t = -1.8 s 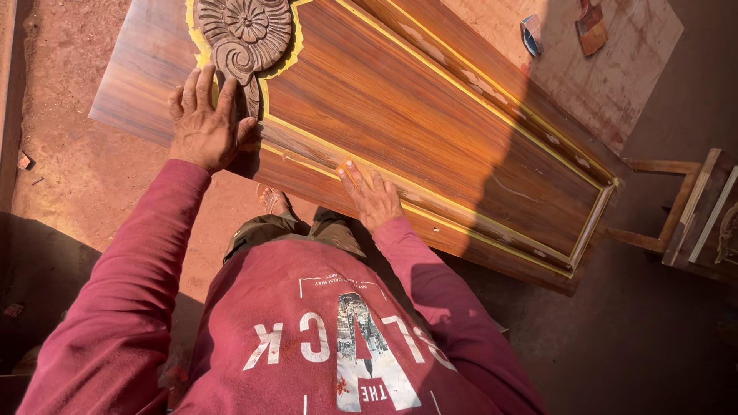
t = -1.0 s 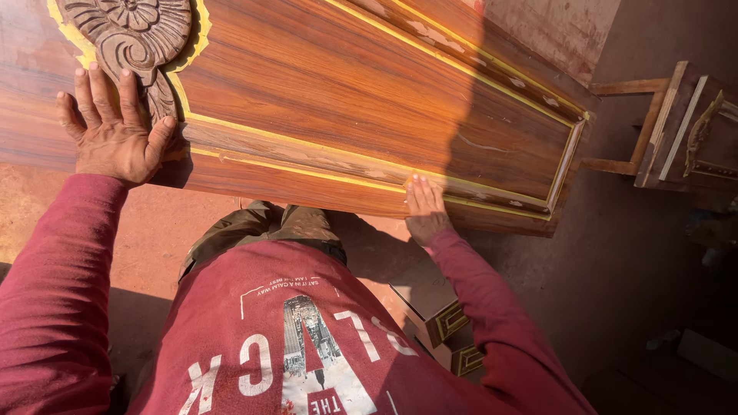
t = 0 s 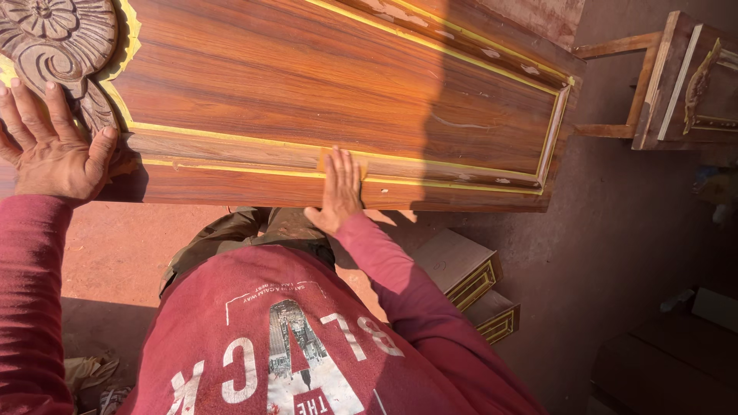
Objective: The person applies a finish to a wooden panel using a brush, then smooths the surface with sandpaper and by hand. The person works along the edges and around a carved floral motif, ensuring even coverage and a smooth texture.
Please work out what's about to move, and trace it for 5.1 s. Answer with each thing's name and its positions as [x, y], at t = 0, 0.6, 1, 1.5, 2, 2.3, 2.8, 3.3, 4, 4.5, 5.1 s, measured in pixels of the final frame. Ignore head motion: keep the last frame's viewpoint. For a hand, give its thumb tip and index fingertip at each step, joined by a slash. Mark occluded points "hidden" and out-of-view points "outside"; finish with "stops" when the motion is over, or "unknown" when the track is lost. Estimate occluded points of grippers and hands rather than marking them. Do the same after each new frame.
small orange-brown piece of sandpaper: [340, 163] [328, 162] [228, 153] [277, 160] [255, 154] [289, 165] [233, 151] [297, 159] [386, 170] [397, 163] hidden
right hand: [315, 207]/[338, 153] [309, 207]/[313, 151] [227, 222]/[218, 149] [250, 219]/[241, 152] [233, 215]/[235, 148] [242, 213]/[251, 145] [238, 219]/[240, 150] [264, 213]/[266, 147] [378, 188]/[375, 153] [394, 166]/[398, 154] [274, 136]/[289, 146]

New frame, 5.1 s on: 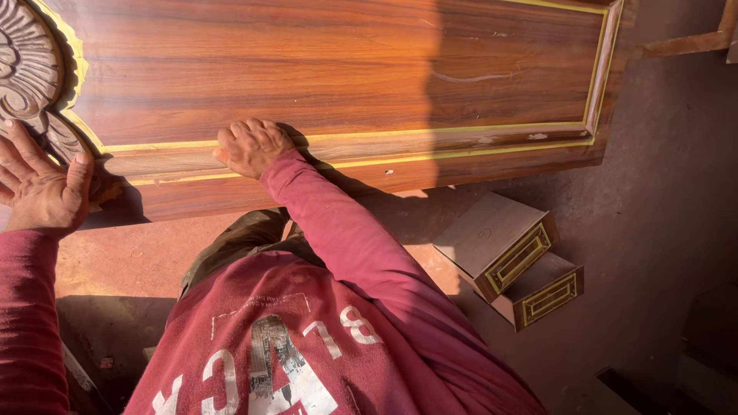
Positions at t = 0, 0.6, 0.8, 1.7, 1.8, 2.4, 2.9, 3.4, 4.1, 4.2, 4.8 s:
left hand: [89, 156]/[11, 127] [94, 161]/[12, 129] [116, 155]/[36, 119] [293, 165]/[295, 157] [342, 161]/[344, 152] [427, 154]/[430, 138] [483, 147]/[464, 138] [455, 159]/[459, 147] [416, 162]/[420, 152] [359, 162]/[354, 159] [502, 149]/[504, 145]
right hand: [257, 137]/[274, 145] [262, 156]/[283, 156] [376, 147]/[391, 146] [438, 251]/[439, 250] [453, 250]/[453, 247] [530, 224]/[529, 221] [521, 227]/[518, 219] [525, 233]/[522, 226] [535, 246]/[532, 244] [532, 254]/[529, 256] [531, 241]/[528, 236]

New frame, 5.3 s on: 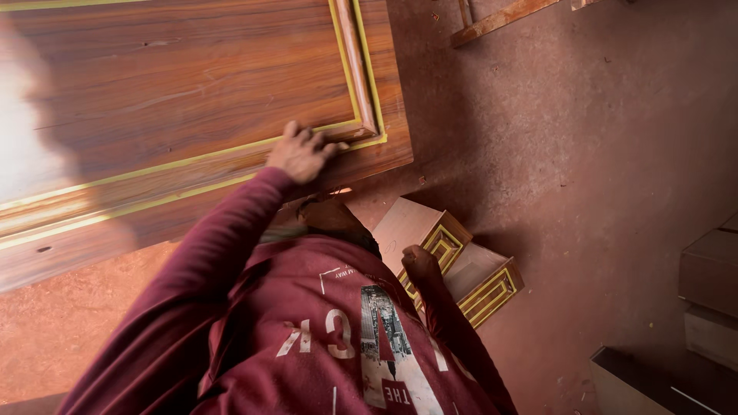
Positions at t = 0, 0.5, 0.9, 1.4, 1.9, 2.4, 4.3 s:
small orange-brown piece of sandpaper: [339, 146] [384, 130] [382, 121] [365, 128] [363, 129] [395, 168] hidden
left hand: [318, 155]/[328, 145] [356, 145]/[367, 133] [353, 135]/[363, 121] [375, 130]/[352, 122] [372, 131]/[351, 121] [390, 178]/[383, 175] outside
right hand: [409, 255]/[410, 253] [444, 238]/[442, 237] [446, 237]/[445, 232] [456, 233]/[455, 230] [459, 224]/[457, 220] [420, 202]/[419, 168] [272, 175]/[249, 130]

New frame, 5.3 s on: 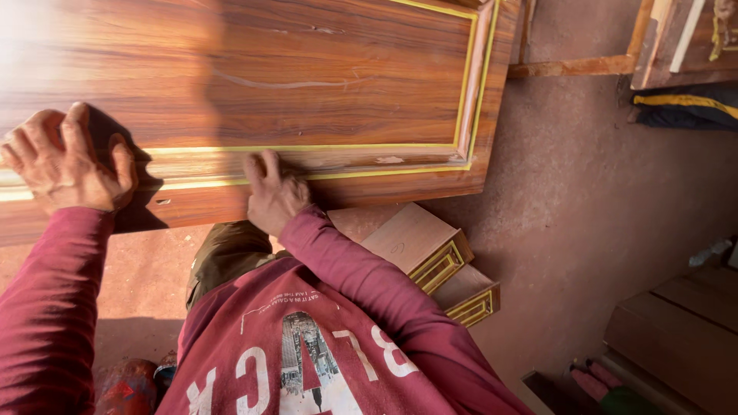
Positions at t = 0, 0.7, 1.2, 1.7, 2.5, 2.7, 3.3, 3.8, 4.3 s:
small orange-brown piece of sandpaper: hidden hidden [443, 159] [401, 161] [172, 169] [305, 163] [261, 167] [215, 174] [265, 167]
right hand: [280, 196]/[273, 160] [410, 175]/[406, 154] [424, 180]/[429, 151] [414, 184]/[406, 154] [475, 138]/[501, 112] [488, 113]/[507, 92] [477, 107]/[502, 94] [479, 105]/[504, 93] [471, 118]/[503, 104]

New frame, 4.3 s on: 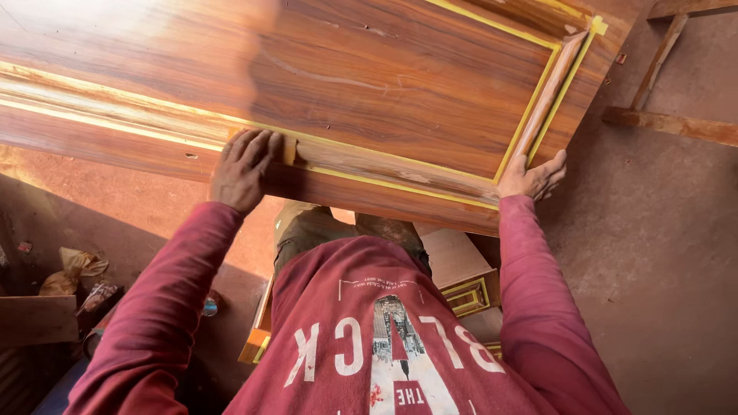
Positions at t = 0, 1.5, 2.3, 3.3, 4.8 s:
small orange-brown piece of sandpaper: [285, 150] [399, 185] [375, 181] hidden hidden
left hand: [295, 170]/[307, 143] [386, 217]/[367, 157] [379, 213]/[348, 152] [398, 212]/[401, 170] [264, 164]/[261, 154]
right hand: [520, 159]/[563, 153] [460, 219]/[499, 191] [463, 225]/[502, 192] [471, 226]/[508, 191] [348, 265]/[387, 232]

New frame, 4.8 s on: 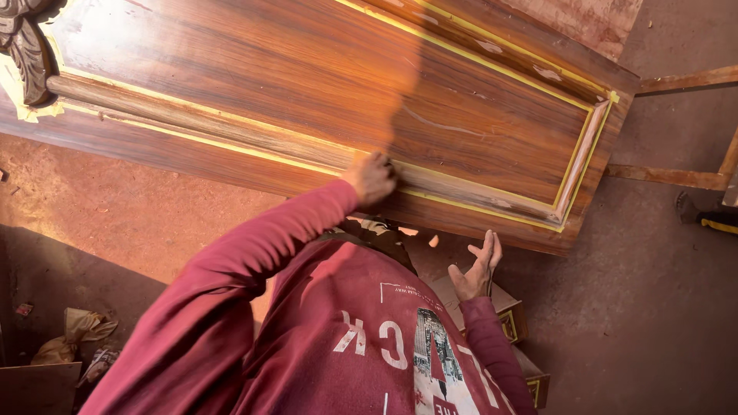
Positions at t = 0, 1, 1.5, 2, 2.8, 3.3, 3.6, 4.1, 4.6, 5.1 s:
left hand: [386, 190]/[378, 183] [451, 221]/[443, 200] [404, 200]/[383, 148] [405, 200]/[388, 145] [402, 206]/[388, 146] [400, 204]/[387, 145] [400, 207]/[388, 146] [403, 207]/[389, 145] [429, 208]/[399, 149] [439, 212]/[400, 151]
right hand: [451, 274]/[488, 242] [507, 235]/[539, 209] [510, 243]/[520, 202] [490, 229]/[509, 191] [491, 234]/[514, 198] [496, 238]/[515, 200] [513, 229]/[539, 194] [537, 246]/[550, 206] [542, 248]/[561, 213] [537, 247]/[550, 211]

